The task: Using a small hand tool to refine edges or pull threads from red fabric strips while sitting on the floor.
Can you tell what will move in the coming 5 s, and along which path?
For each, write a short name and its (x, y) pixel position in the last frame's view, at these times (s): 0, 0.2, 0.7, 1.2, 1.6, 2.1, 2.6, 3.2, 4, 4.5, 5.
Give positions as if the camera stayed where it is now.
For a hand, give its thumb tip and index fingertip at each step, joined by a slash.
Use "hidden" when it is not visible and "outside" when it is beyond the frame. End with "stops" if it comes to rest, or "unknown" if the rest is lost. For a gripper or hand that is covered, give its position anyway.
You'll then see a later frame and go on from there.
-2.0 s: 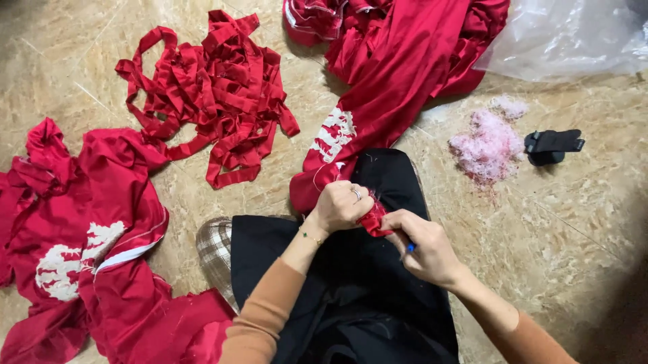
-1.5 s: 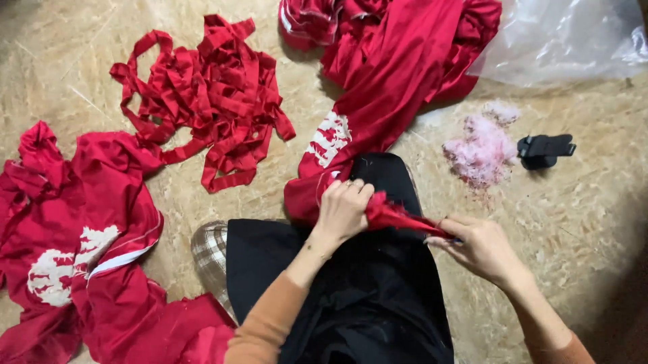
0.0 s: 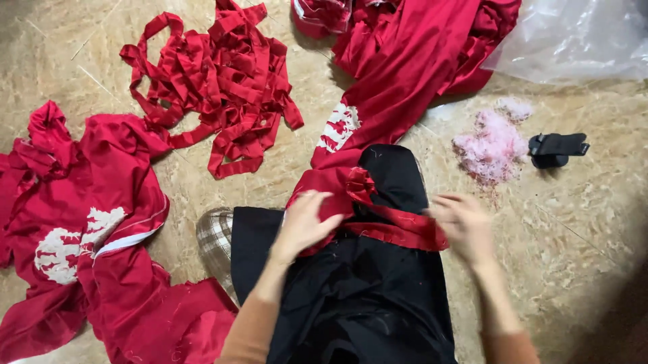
red garment with white stripe and embroidery: (362, 126) (363, 122) (347, 132) (327, 139) (318, 142) (314, 141) (327, 132) (335, 141) (320, 144) (320, 144) (326, 143)
long red fabric strip: (405, 229) (425, 222) (432, 234) (367, 228) (433, 253) (444, 256) (455, 256) (436, 205) (419, 179) (195, 107) hidden
left hand: (341, 217)/(332, 194) (336, 202)/(338, 200) (236, 192)/(247, 188) (188, 192)/(198, 180) (221, 227)/(216, 215) (318, 200)/(321, 198) (231, 158)/(232, 150) (290, 155)/(284, 150) (341, 170)/(375, 134) (276, 166)/(274, 151) (314, 225)/(317, 218)
right hand: (429, 216)/(433, 200) (369, 212)/(382, 211) (511, 282)/(516, 278) (389, 231)/(382, 228) (507, 258)/(516, 249) (358, 229)/(366, 224) (496, 276)/(498, 288) (434, 216)/(435, 202) (509, 236)/(541, 203) (366, 203)/(360, 205) (348, 184)/(347, 186)

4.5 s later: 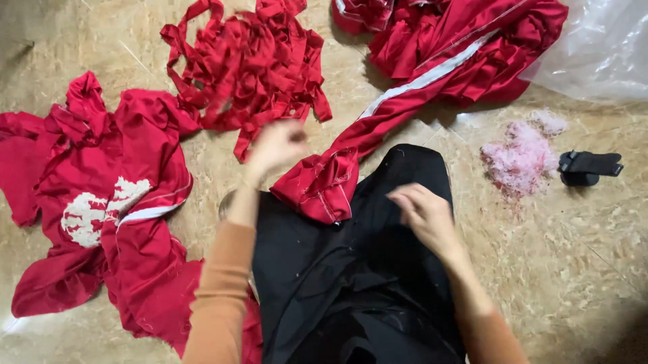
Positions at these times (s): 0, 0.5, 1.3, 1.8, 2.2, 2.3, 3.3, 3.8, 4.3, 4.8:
red garment with white stripe and embroidery: (362, 133) (363, 134) (395, 153) stops
blue seam ripper: hidden hidden hidden hidden (496, 248) (512, 252) (539, 258) hidden hidden hidden
left hand: (308, 153)/(308, 138) (337, 216)/(340, 209) (415, 239)/(416, 227) (414, 240)/(415, 226) (405, 230)/(408, 227) (401, 229)/(405, 225) (368, 212)/(369, 213) (360, 214)/(362, 212) (346, 211)/(348, 208) (380, 227)/(392, 214)
right hand: (397, 196)/(390, 198) (378, 177)/(377, 179) (441, 232)/(441, 226) (441, 239)/(447, 230) (467, 236)/(470, 234) (485, 235)/(488, 234) (525, 229)/(526, 235) (437, 220)/(438, 222) (436, 230)/(439, 230) (435, 229)/(437, 227)

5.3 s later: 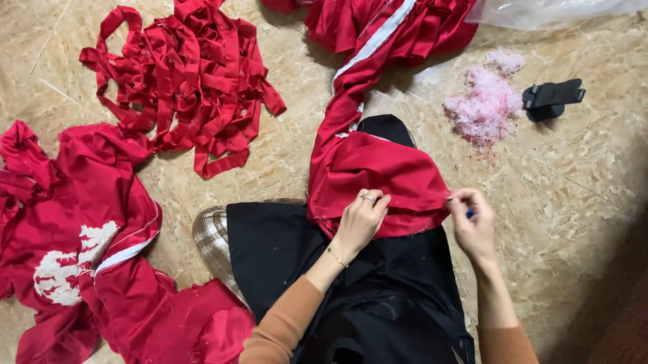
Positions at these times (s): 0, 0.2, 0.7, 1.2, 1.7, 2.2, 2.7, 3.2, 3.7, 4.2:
blue seam ripper: (470, 213) (492, 215) (487, 219) (481, 223) (475, 227) (485, 223) (495, 219) (536, 227) (524, 222) (514, 217)
left hand: (384, 206)/(387, 197) (374, 199)/(378, 192) (372, 196)/(375, 179) (393, 196)/(394, 184) (390, 195)/(389, 184) (401, 207)/(395, 186) (391, 202)/(383, 180) (385, 191)/(360, 171) (396, 204)/(365, 169) (385, 193)/(368, 166)
right hand: (452, 198)/(452, 198) (472, 192)/(476, 195) (420, 185)/(420, 184) (418, 214)/(422, 208) (457, 204)/(453, 204) (436, 201)/(438, 201) (477, 195)/(477, 199) (509, 195)/(504, 203) (406, 199)/(406, 198) (494, 190)/(496, 198)

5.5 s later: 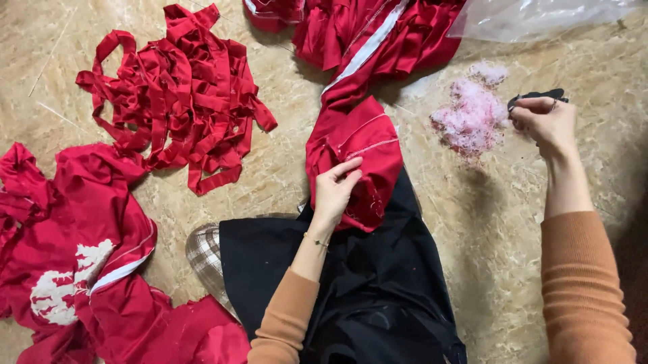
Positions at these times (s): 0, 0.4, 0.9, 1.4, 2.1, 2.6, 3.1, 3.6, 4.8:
red garment with white stripe and embroidery: (346, 126) (343, 126) (347, 131) (365, 85) (368, 142) (368, 145) stops
blue seam ripper: hidden hidden hidden (510, 103) (434, 184) (394, 226) (395, 226) (395, 227) (428, 221)
left hand: (361, 172)/(361, 159) (356, 162)/(363, 151) (372, 156)/(387, 156) (263, 122)/(256, 88) (308, 215)/(309, 200) (306, 217)/(308, 202) (312, 216)/(309, 200) (313, 215)/(305, 201) (353, 219)/(314, 198)
right hand: (511, 111)/(515, 104) (488, 125)/(491, 101) (373, 209)/(382, 206) (510, 89)/(507, 87) (363, 214)/(364, 210) (377, 211)/(375, 213) (357, 218)/(361, 219) (377, 213)/(378, 214) (412, 206)/(410, 204)

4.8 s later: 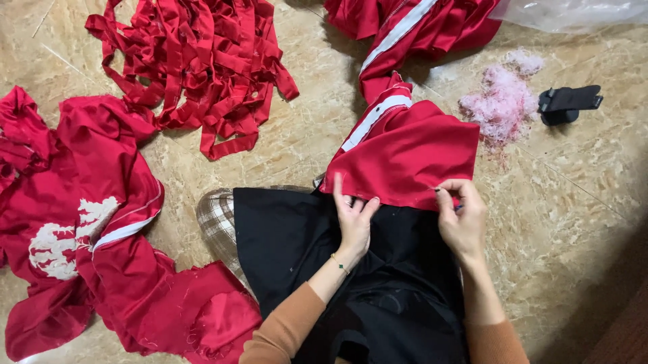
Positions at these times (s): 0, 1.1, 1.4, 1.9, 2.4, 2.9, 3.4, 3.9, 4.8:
red garment with white stripe and embroidery: (400, 126) (397, 125) (396, 125) (397, 123) (415, 90) (440, 91) (418, 132) (417, 133) (409, 123)
blue seam ripper: (458, 207) (469, 214) (472, 216) (483, 234) hidden hidden hidden hidden hidden
left hand: (377, 199)/(337, 175) (382, 193)/(369, 175) (369, 183)/(351, 166) (422, 204)/(422, 186) (456, 69)/(490, 74) (290, 66)/(337, 29) (344, 193)/(333, 175) (342, 190)/(328, 175) (309, 193)/(286, 177)
right hand: (442, 190)/(440, 188) (409, 196)/(407, 197) (454, 196)/(454, 196) (465, 211)/(464, 214) (408, 154)/(405, 142) (539, 151)/(534, 147) (453, 235)/(452, 231) (369, 199)/(373, 198) (334, 198)/(333, 195)

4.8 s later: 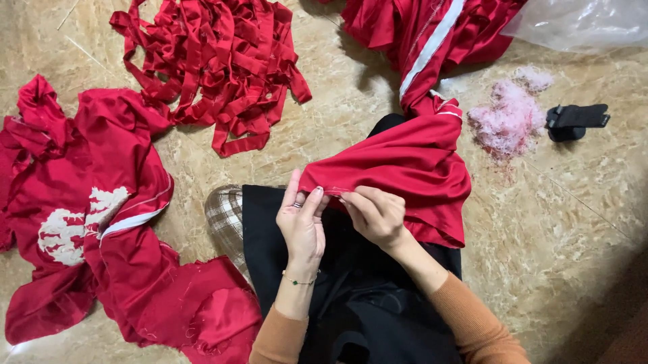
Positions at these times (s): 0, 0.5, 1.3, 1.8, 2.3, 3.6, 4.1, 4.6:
blue seam ripper: hidden hidden (424, 221) (419, 215) (415, 209) hidden (489, 228) hidden
left hand: (319, 192)/(297, 175) (337, 193)/(309, 171) (342, 195)/(311, 172) (353, 198)/(311, 171) (348, 194)/(312, 167) (362, 196)/(313, 170) (358, 191)/(355, 170) (357, 185)/(345, 164)
right hand: (346, 196)/(344, 193) (369, 197)/(367, 197) (406, 199)/(406, 204) (359, 200)/(361, 199) (385, 195)/(388, 196) (369, 203)/(367, 204) (461, 205)/(467, 208) (406, 207)/(411, 206)

